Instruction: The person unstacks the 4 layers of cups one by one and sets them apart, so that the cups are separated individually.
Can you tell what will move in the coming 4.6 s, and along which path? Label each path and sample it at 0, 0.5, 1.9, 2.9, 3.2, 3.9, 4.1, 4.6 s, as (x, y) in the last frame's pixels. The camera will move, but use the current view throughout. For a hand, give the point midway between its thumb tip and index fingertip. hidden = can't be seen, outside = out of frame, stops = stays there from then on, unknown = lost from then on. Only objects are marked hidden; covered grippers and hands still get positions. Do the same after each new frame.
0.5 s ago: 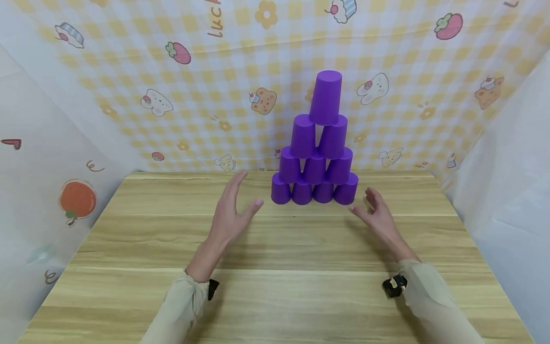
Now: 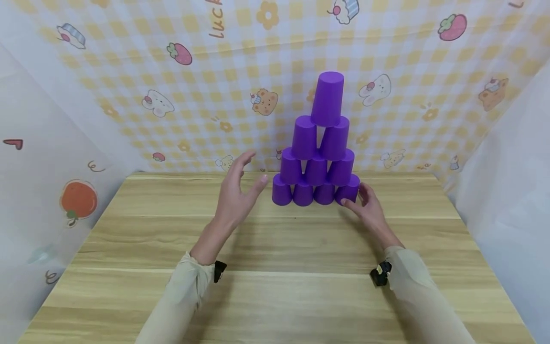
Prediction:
purple plastic cup: (327, 98) (327, 98) (330, 96) (332, 97) (327, 90) (251, 122) (233, 143) (219, 169)
left hand: (257, 161) (277, 129) (333, 79) (331, 85) (328, 76) (247, 111) (226, 134) (213, 164)

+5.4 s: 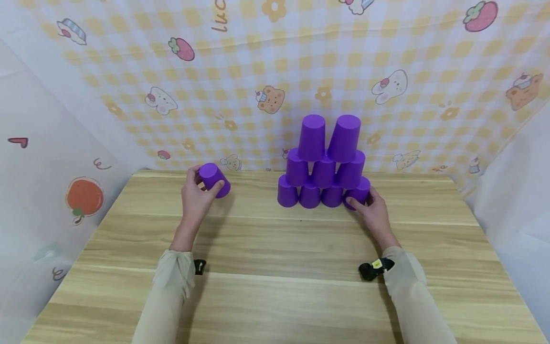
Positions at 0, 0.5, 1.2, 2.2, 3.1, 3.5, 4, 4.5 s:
left hand: (209, 175) (207, 183) (208, 184) (239, 143) (298, 128) (311, 125) (314, 124) (308, 123)

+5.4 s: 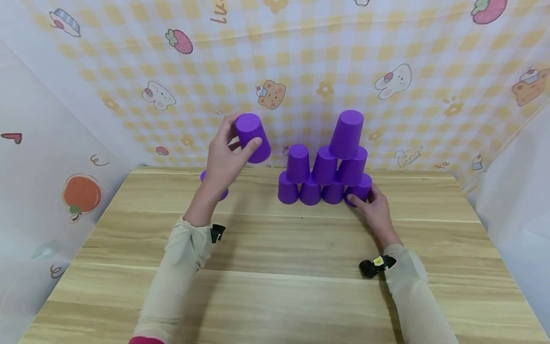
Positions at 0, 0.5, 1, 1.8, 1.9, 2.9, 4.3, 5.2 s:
purple plastic cup: (253, 139) (225, 148) (194, 152) (184, 174) (186, 177) (194, 186) stops
left hand: (249, 127) (218, 138) (185, 141) (175, 165) (177, 168) (185, 178) (272, 137) (338, 125)

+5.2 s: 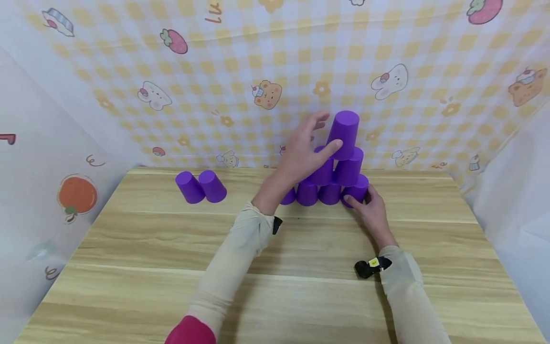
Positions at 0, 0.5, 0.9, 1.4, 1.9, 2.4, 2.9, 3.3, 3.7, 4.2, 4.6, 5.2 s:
purple plastic cup: (343, 135) (343, 135) (343, 135) (335, 133) (316, 125) (291, 122) (264, 129) (247, 137) (238, 148) (241, 161) (242, 169) (242, 176)
left hand: (333, 126) (339, 122) (343, 125) (337, 122) (313, 116) (286, 112) (258, 119) (241, 129) (231, 141) (235, 155) (236, 163) (236, 170)

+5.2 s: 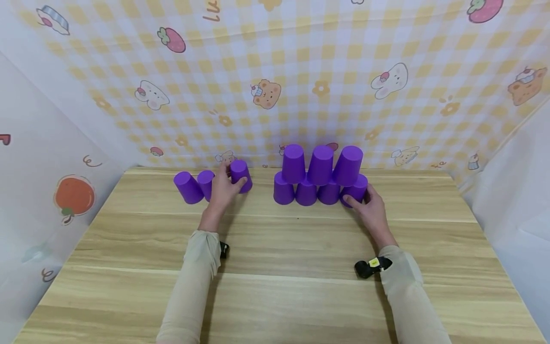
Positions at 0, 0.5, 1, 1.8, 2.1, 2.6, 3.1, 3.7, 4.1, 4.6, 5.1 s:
purple plastic cup: (293, 163) (293, 163) (293, 163) (293, 163) (295, 164) (296, 163) (288, 162) (266, 162) (251, 167) (233, 181) (227, 191)
left hand: (235, 170) (234, 171) (237, 154) (285, 153) (293, 154) (293, 155) (285, 155) (262, 155) (246, 160) (228, 175) (220, 186)

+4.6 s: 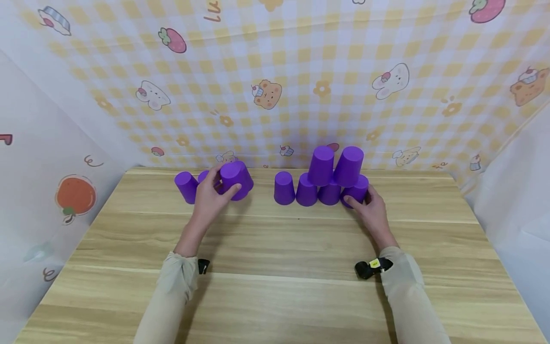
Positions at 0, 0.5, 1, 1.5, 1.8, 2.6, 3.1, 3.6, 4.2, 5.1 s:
purple plastic cup: (234, 182) (227, 191) (224, 192) (223, 188) stops
left hand: (229, 175) (221, 187) (217, 187) (215, 184) (215, 181) (218, 167) (249, 154) (287, 160) (313, 160) (324, 156)

